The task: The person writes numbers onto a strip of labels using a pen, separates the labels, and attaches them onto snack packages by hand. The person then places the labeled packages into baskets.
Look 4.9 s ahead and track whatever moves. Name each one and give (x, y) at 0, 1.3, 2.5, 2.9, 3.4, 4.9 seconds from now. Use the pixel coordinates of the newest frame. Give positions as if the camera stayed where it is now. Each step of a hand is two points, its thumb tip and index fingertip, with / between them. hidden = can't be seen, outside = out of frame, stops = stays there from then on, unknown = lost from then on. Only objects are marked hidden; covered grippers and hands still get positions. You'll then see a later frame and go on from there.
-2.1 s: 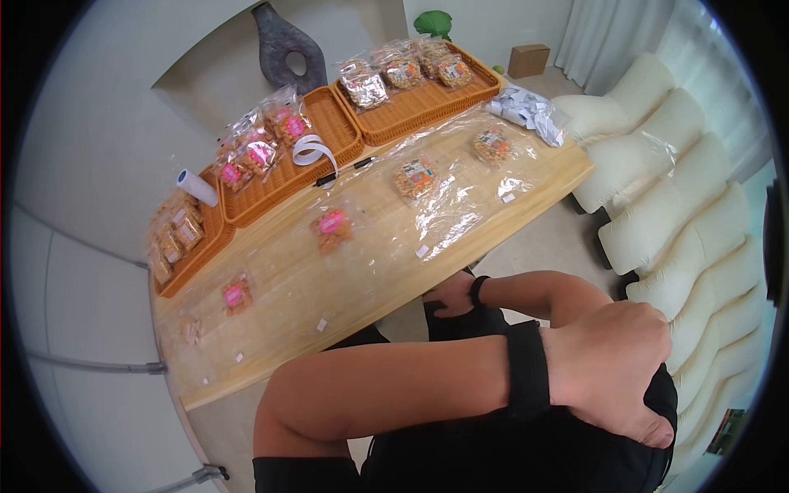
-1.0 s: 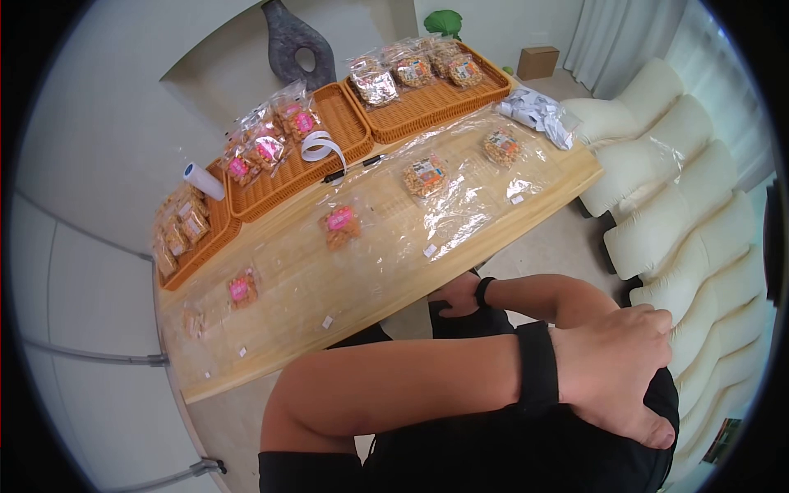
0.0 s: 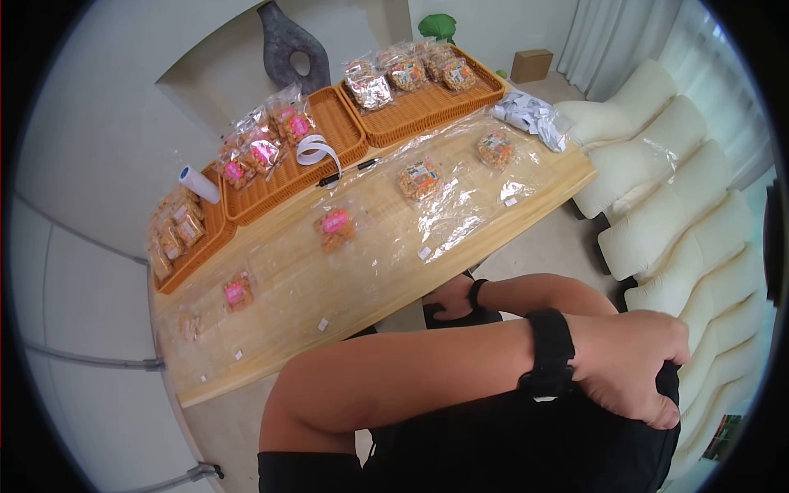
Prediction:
round cracker snack packet: (494, 150) (494, 150) (494, 150) (491, 149) (516, 139) (454, 75)
left hand: (666, 418)/(666, 365) (658, 430)/(663, 364) (360, 304)/(345, 304) stops
right hand: (438, 316)/(422, 302) (437, 316)/(424, 301) (547, 137)/(545, 136) (523, 148)/(523, 151) (543, 131)/(543, 136) (468, 162)/(470, 167)

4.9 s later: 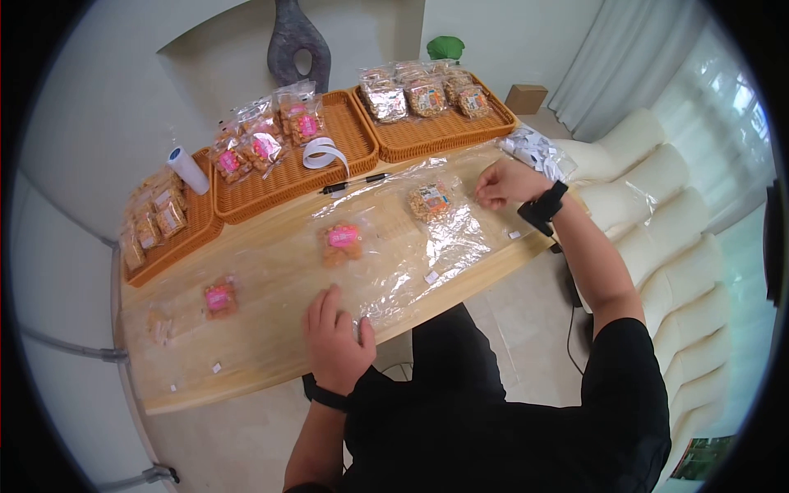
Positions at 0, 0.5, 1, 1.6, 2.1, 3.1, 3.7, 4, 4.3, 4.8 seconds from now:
round cracker snack packet: (432, 202) (431, 202) (482, 127) (398, 108) (390, 115) stops
pink-label snack packet: (343, 240) (343, 240) (343, 240) (343, 240) (343, 240) (353, 132) (233, 180) stops
left hand: (362, 323)/(348, 321) (362, 323)/(348, 322) (360, 323)/(346, 322) (359, 323)/(346, 325) (361, 323)/(347, 324) (358, 323)/(344, 324) (354, 327)/(341, 326) (326, 347)/(322, 349) (212, 359)/(210, 362) (220, 352)/(214, 352)
right hand: (481, 191)/(481, 196) (458, 200)/(463, 208) (503, 114)/(502, 121) (413, 93)/(416, 91) (394, 237)/(400, 243) (365, 101)/(365, 107) (265, 157)/(266, 161) (264, 269)/(271, 272) (243, 289)/(252, 293) (237, 260)/(244, 267)

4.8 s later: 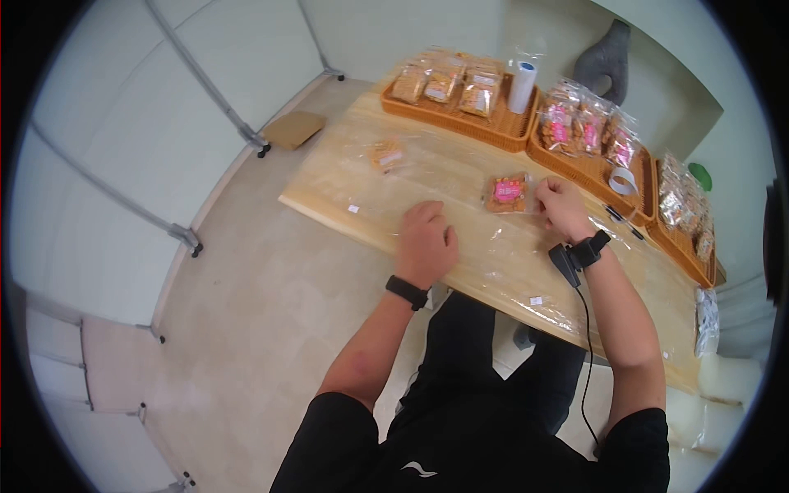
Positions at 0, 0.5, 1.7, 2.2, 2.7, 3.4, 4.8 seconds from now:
pink-label snack packet: (508, 192) (600, 147) (588, 140) (588, 140) (588, 140) (588, 140) (579, 135)
yellow snack packet with white label: (387, 155) (387, 155) (387, 155) (420, 169) (465, 86) (463, 108) (390, 167)
left hand: (450, 230)/(444, 225) (448, 229)/(444, 225) (358, 193)/(353, 183) (357, 193)/(355, 189) (363, 192)/(355, 190) (377, 201)/(363, 203) (366, 194)/(357, 199)
right hand: (538, 188)/(537, 198) (617, 125)/(618, 130) (408, 168)/(412, 175) (435, 163)/(441, 172) (478, 79)/(480, 83) (485, 96)/(485, 99) (576, 131)/(575, 118)

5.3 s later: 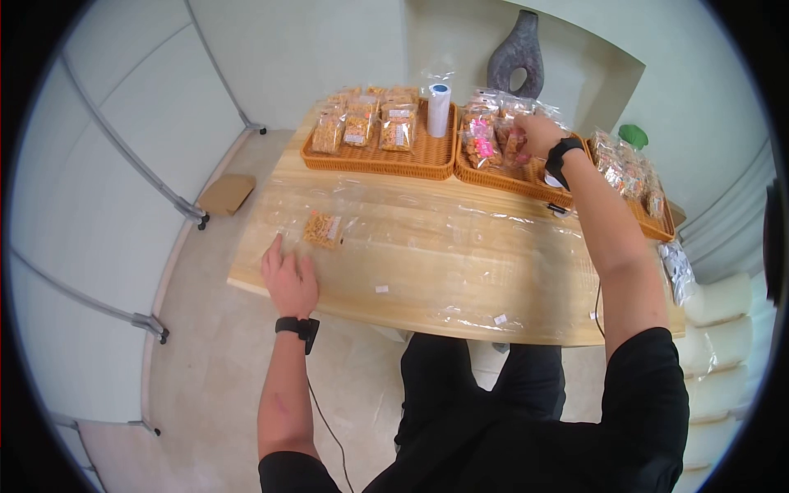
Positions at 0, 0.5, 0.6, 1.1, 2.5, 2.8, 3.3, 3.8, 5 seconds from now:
pink-label snack packet: (481, 147) (481, 147) (481, 147) (481, 147) (479, 131) (508, 133) (597, 237) (588, 276) (544, 257)
pink-label snack packet: (513, 143) (500, 198) (491, 218) (467, 248) (421, 234) stops
left hand: (305, 260)/(297, 261) (413, 283)/(391, 270) (427, 287)/(404, 274) (416, 278)/(409, 279) (419, 285)/(405, 275) (420, 286)/(405, 278) (554, 308)/(533, 291) (540, 296)/(529, 295) (550, 307)/(540, 298)
right hand: (525, 150)/(520, 133) (503, 183)/(513, 180) (494, 202)/(504, 201) (472, 237)/(479, 242) (492, 153)/(480, 131) (516, 141)/(525, 119) (604, 223)/(605, 222) (597, 262)/(597, 260) (616, 196)/(628, 180)

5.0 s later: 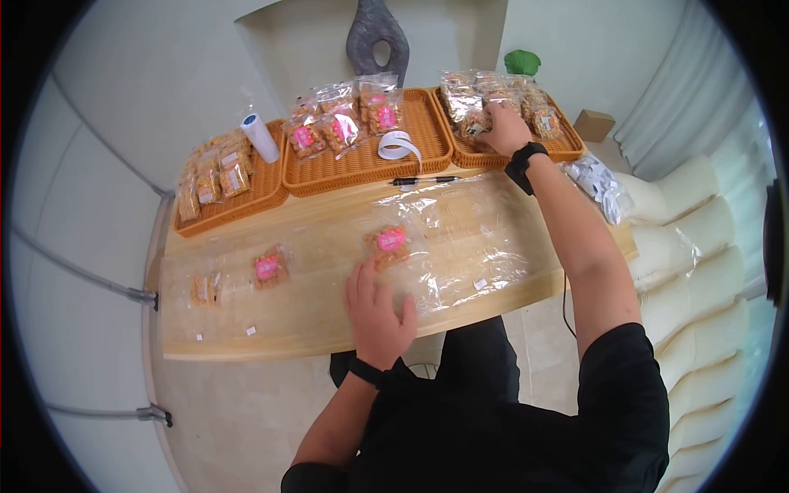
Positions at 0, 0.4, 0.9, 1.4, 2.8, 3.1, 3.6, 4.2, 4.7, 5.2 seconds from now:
round cracker snack packet: (473, 127) (529, 166) (556, 212) (518, 195) (485, 221) stops
round cracker snack packet: (506, 113) (506, 113) (506, 113) (506, 113) (506, 110) (568, 133) (618, 209) (596, 214) (566, 244) (566, 244)
left hand: (407, 299)/(390, 294) (483, 287)/(461, 276) (507, 263)/(485, 260) (495, 259)/(484, 262) (509, 300)/(500, 296) (511, 303)/(502, 299) (511, 303)/(503, 297) (508, 302)/(499, 296) (516, 318)/(511, 313) unknown
right hand: (482, 136)/(492, 112) (539, 159)/(541, 157) (562, 200)/(564, 205) (525, 189)/(535, 189) (520, 122)/(514, 102) (572, 133)/(578, 123) (612, 206)/(622, 196) (590, 202)/(592, 204) (626, 226)/(620, 223) (618, 236)/(618, 231)

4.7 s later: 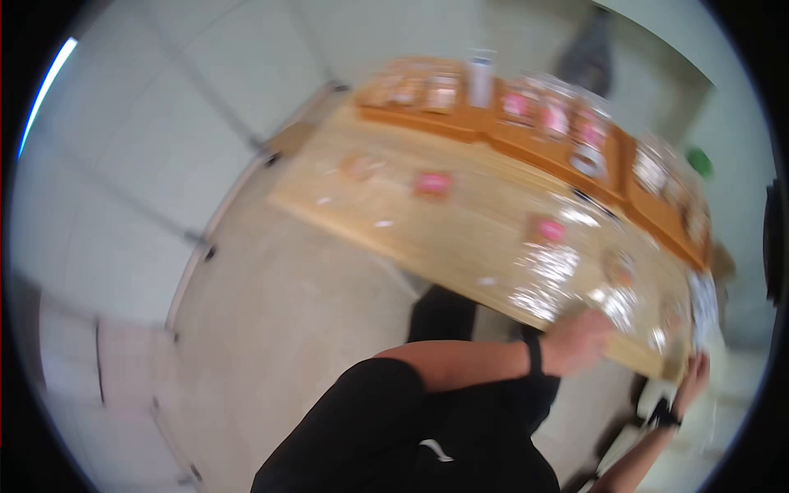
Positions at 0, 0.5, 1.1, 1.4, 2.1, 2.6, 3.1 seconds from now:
left hand: (598, 357)/(597, 350) outside outside outside (564, 480)/(643, 479) (553, 482)/(652, 469) (554, 470)/(648, 462)

